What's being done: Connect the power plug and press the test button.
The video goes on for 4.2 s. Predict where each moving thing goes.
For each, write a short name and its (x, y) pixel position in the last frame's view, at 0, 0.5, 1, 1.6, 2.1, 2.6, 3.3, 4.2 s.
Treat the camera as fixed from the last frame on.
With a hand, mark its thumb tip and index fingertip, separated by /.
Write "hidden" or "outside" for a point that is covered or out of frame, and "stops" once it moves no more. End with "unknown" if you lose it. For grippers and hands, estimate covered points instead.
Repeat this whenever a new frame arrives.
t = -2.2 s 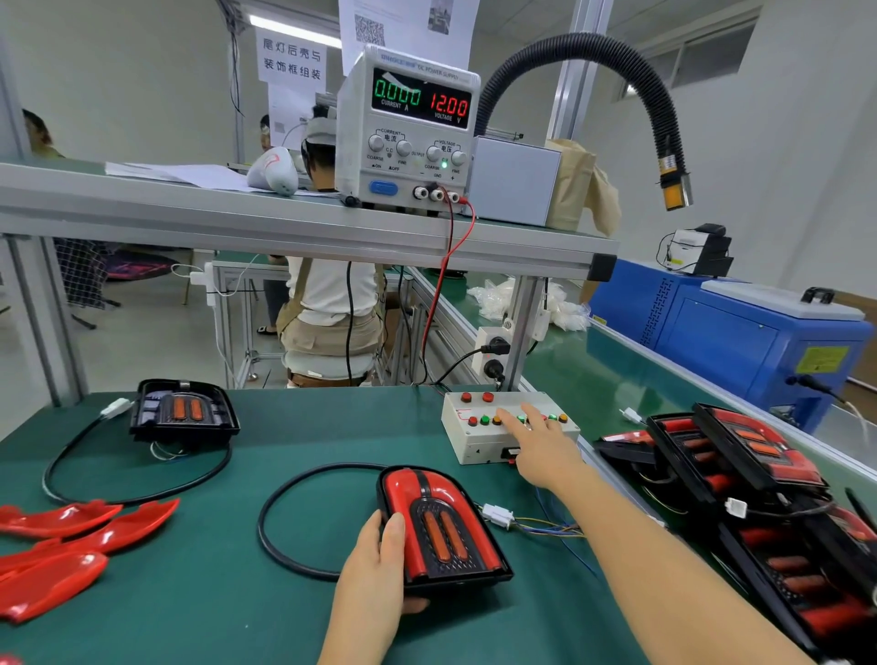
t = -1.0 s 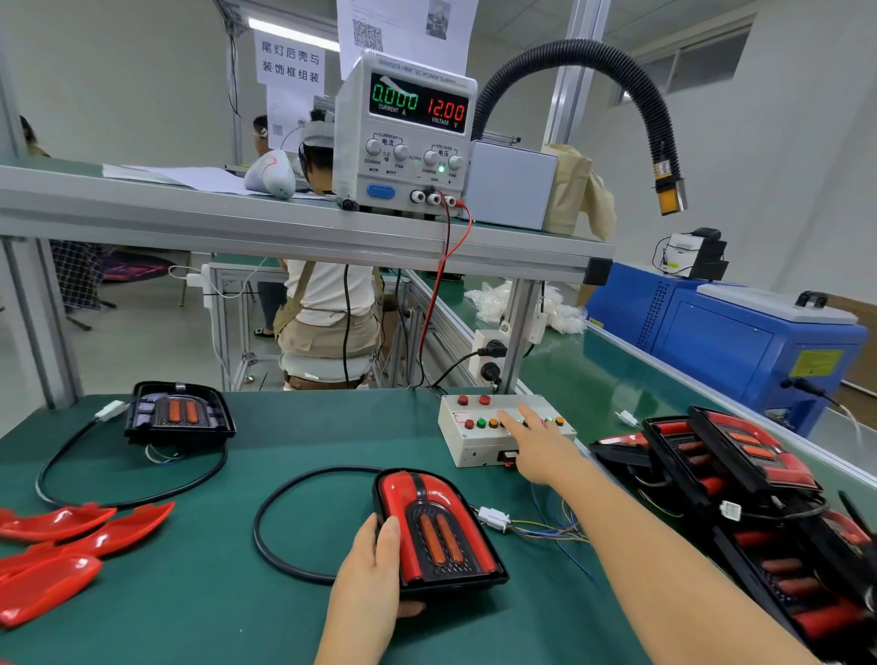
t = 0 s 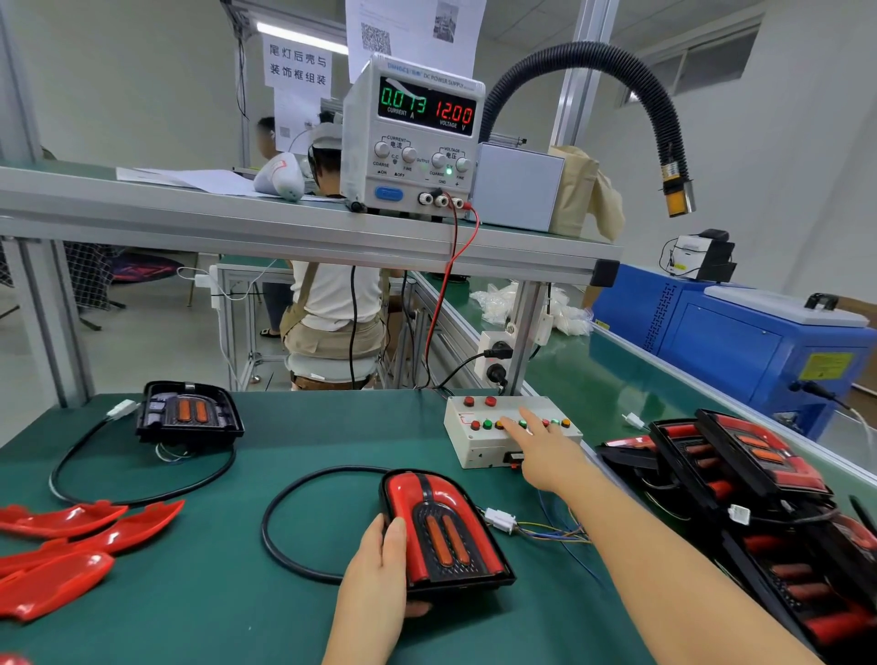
right hand: (537, 459)/(502, 416) (511, 452)/(487, 409) (508, 456)/(476, 415) (506, 455)/(473, 417) (543, 459)/(530, 414) (571, 456)/(557, 414) (570, 454)/(554, 417) (555, 451)/(548, 423)

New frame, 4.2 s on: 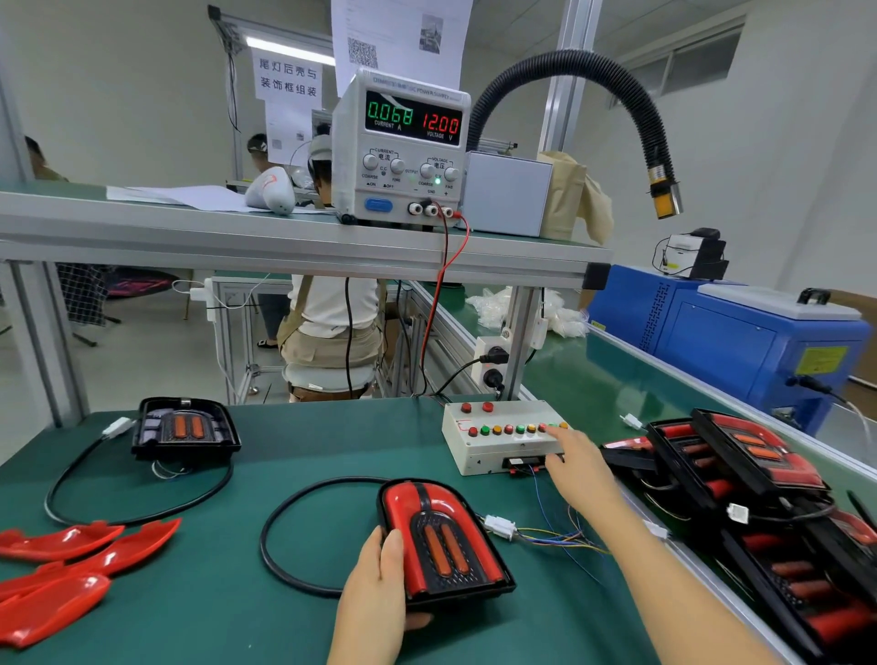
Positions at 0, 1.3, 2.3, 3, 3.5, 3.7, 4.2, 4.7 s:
red and black assembled taillight: (444, 542) (391, 558) (380, 558) stops
left hand: (391, 526)/(380, 514) (338, 530)/(327, 511) (457, 518)/(451, 494) (467, 518)/(458, 487) (477, 521)/(483, 496) (493, 523)/(488, 501) (488, 516)/(481, 506) (472, 523)/(473, 515)
right hand: (553, 456)/(545, 427) (532, 517)/(522, 515) (539, 527)/(523, 524) (522, 523)/(516, 514) (530, 539)/(516, 525) (522, 539)/(510, 523) (511, 524)/(504, 525) (500, 537)/(498, 541)

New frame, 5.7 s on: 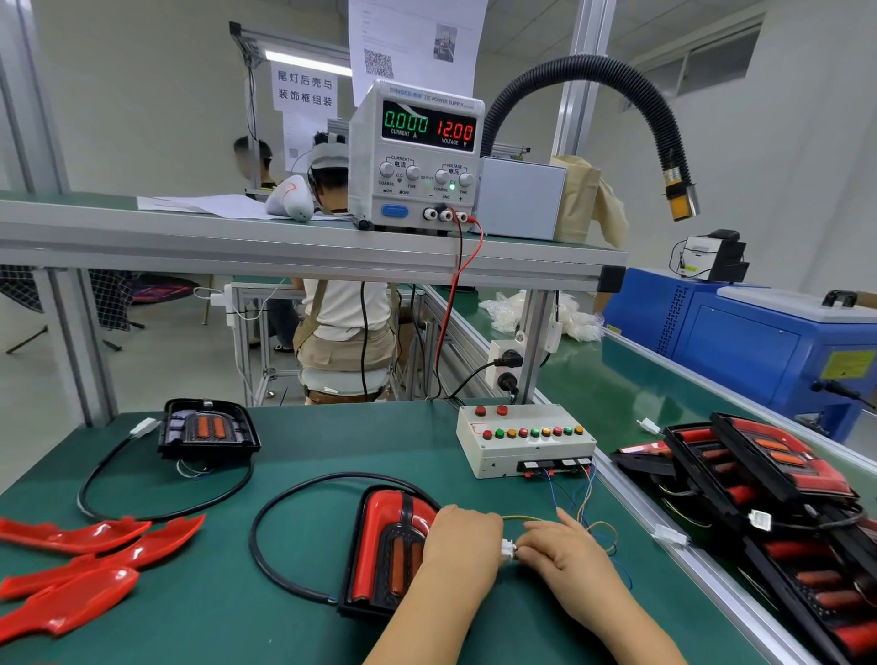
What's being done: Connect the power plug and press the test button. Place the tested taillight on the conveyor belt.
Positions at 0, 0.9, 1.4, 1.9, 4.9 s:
red and black assembled taillight: (393, 551) (393, 551) (393, 551) (393, 551) (486, 497)
white plug with colored wires: (511, 550) (513, 552) (530, 523) hidden hidden
left hand: (488, 536)/(483, 524) (481, 540)/(487, 519) (461, 530)/(473, 509) (392, 470)/(392, 458) (431, 470)/(451, 479)
right hand: (514, 539)/(509, 551) (520, 539)/(513, 552) (545, 524)/(533, 530) (500, 528)/(492, 527) (500, 495)/(483, 483)

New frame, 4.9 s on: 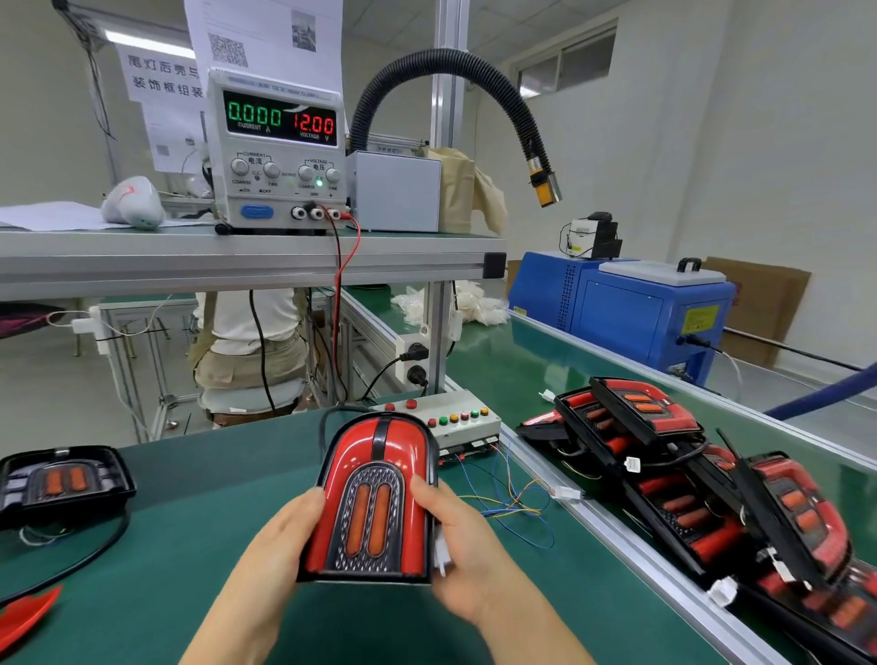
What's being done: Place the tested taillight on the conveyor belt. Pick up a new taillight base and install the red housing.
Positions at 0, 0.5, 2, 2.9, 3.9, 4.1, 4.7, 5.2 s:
red and black assembled taillight: (373, 499) (531, 359) (655, 393) hidden hidden hidden hidden hidden
black taillight base with cable: (62, 485) (62, 485) (62, 485) (62, 485) (61, 482) (67, 451) (254, 546) (298, 551)
left hand: (323, 482)/(350, 486) (316, 513)/(344, 509) (310, 516)/(347, 523) (245, 493)/(254, 489) (29, 487)/(28, 501) (25, 469)/(31, 474) (172, 507)/(197, 526) outside
right hand: (398, 492)/(384, 482) (563, 357)/(551, 355) (679, 371)/(689, 393) (439, 427)/(439, 412) (266, 582)/(264, 557) (267, 583)/(263, 559) (333, 485)/(308, 521) (350, 509)/(336, 531)

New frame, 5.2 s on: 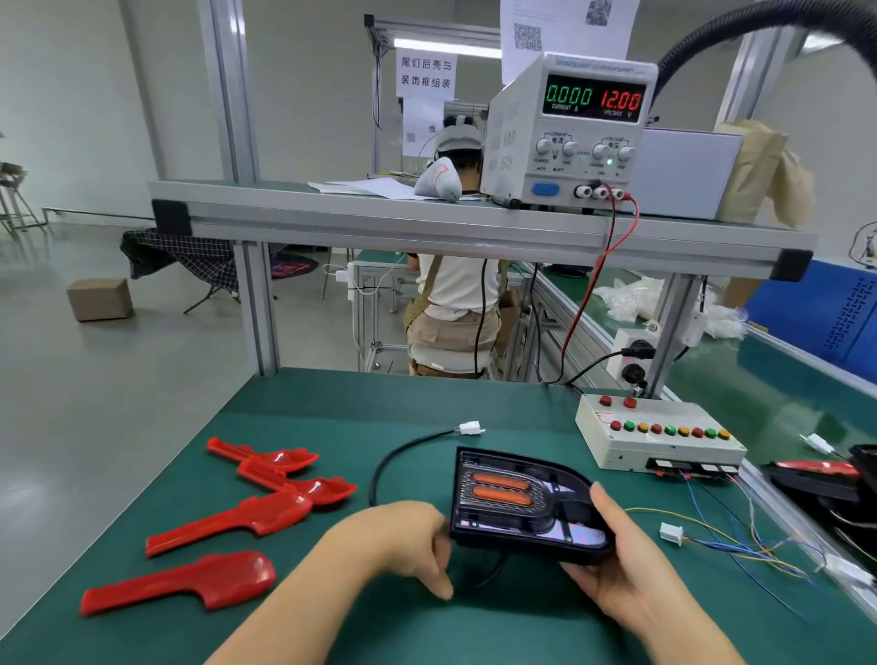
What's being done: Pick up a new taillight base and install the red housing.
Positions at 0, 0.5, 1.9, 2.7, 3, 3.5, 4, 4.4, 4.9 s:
black taillight base with cable: (528, 503) (532, 536) (516, 537) (508, 540) (506, 540) (505, 539) (504, 540) (509, 533) (530, 520)
red plastic housing piece: (244, 518) (244, 518) (559, 518) (560, 571) (561, 572) (554, 572) (553, 573) (556, 570) (569, 557)
left hand: (448, 592)/(433, 572) (427, 522)/(431, 509) (552, 519)/(554, 482) (556, 613)/(557, 572) (552, 608)/(551, 563) (537, 606)/(532, 564) (548, 614)/(544, 574) (548, 578)/(536, 558) (492, 539)/(498, 526)
right hand: (579, 485)/(561, 499) (577, 512)/(560, 526) (579, 514)/(536, 529) (583, 509)/(537, 537) (577, 515)/(538, 529) (572, 526)/(539, 530) (570, 524)/(542, 527) (560, 539)/(542, 526) (593, 508)/(569, 500)

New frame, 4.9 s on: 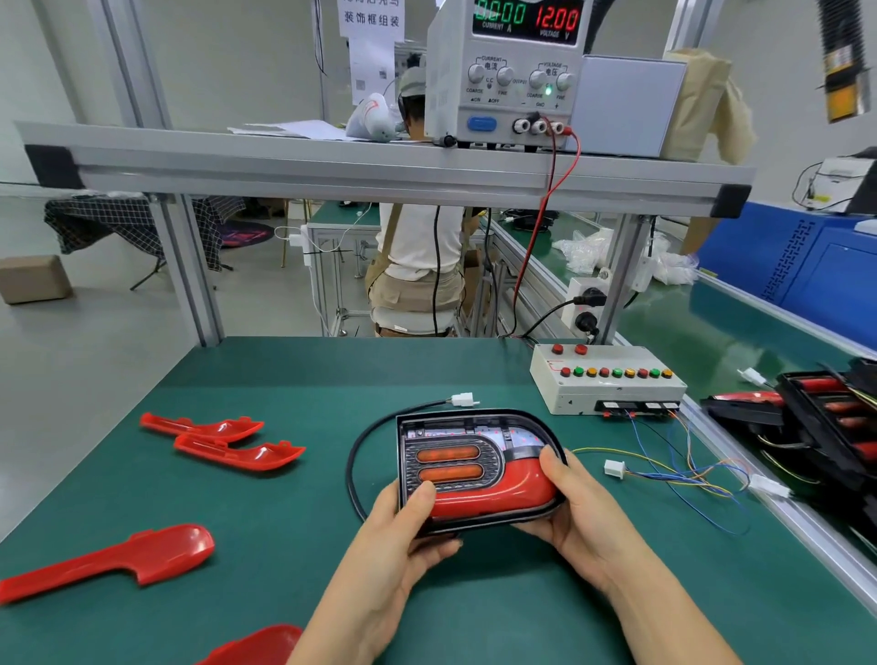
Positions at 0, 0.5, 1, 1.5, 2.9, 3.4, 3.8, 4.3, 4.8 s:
black taillight base with cable: (477, 468) (482, 469) (488, 468) (481, 457) (479, 466) (482, 480) (477, 492) (476, 497) (473, 500)
red plastic housing piece: (496, 498) (502, 501) (513, 501) (506, 487) (500, 495) (502, 512) (496, 520) stops
red plastic housing piece: (240, 454) (240, 454) (240, 454) (240, 454) (240, 454) (240, 454) (240, 454) (246, 447) (275, 421)
left hand: (434, 488)/(443, 476) (446, 504)/(438, 469) (470, 520)/(455, 463) (466, 500)/(442, 460) (449, 498)/(442, 468) (433, 470)/(431, 451) (250, 398)/(266, 398) (259, 459)/(273, 432) (300, 417)/(303, 382)
right hand: (535, 451)/(515, 445) (550, 439)/(523, 443) (571, 431)/(532, 440) (536, 453)/(520, 434) (533, 449)/(523, 441) (546, 446)/(526, 448) (549, 451)/(522, 455) (557, 437)/(513, 468) (554, 437)/(515, 466)

